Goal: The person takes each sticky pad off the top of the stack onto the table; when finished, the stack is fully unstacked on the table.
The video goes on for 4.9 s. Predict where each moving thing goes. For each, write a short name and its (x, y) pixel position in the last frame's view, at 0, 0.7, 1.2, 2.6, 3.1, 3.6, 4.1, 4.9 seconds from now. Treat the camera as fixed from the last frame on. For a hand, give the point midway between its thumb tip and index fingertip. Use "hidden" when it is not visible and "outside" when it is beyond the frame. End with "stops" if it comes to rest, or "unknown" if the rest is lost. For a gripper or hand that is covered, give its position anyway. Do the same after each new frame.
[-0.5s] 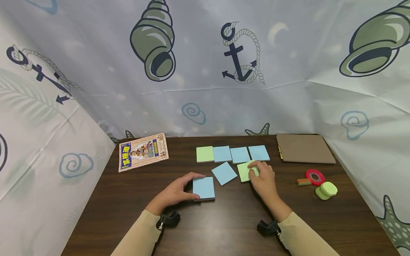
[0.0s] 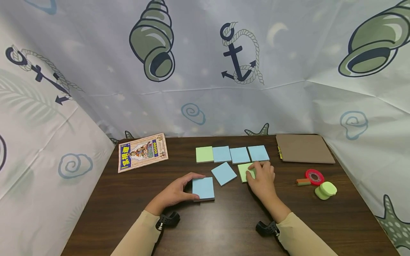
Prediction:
blue sticky pad: (203, 188) (203, 188) (203, 188) (207, 190) (213, 190) (231, 188) (256, 176) (267, 172)
right hand: (242, 170) (246, 166) (224, 177) (209, 188) (217, 186) (232, 181) (258, 170) (268, 168)

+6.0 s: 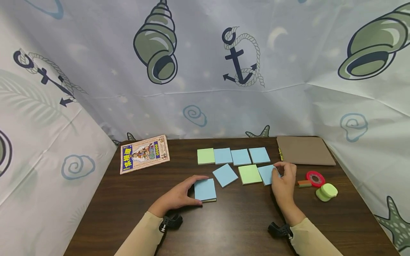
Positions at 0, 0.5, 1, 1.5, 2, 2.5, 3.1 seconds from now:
blue sticky pad: (205, 189) (205, 189) (205, 189) (205, 189) (206, 189) (209, 190) (215, 190)
right hand: (269, 167) (251, 169) (224, 179) (209, 185) (206, 186) (208, 189) (212, 186)

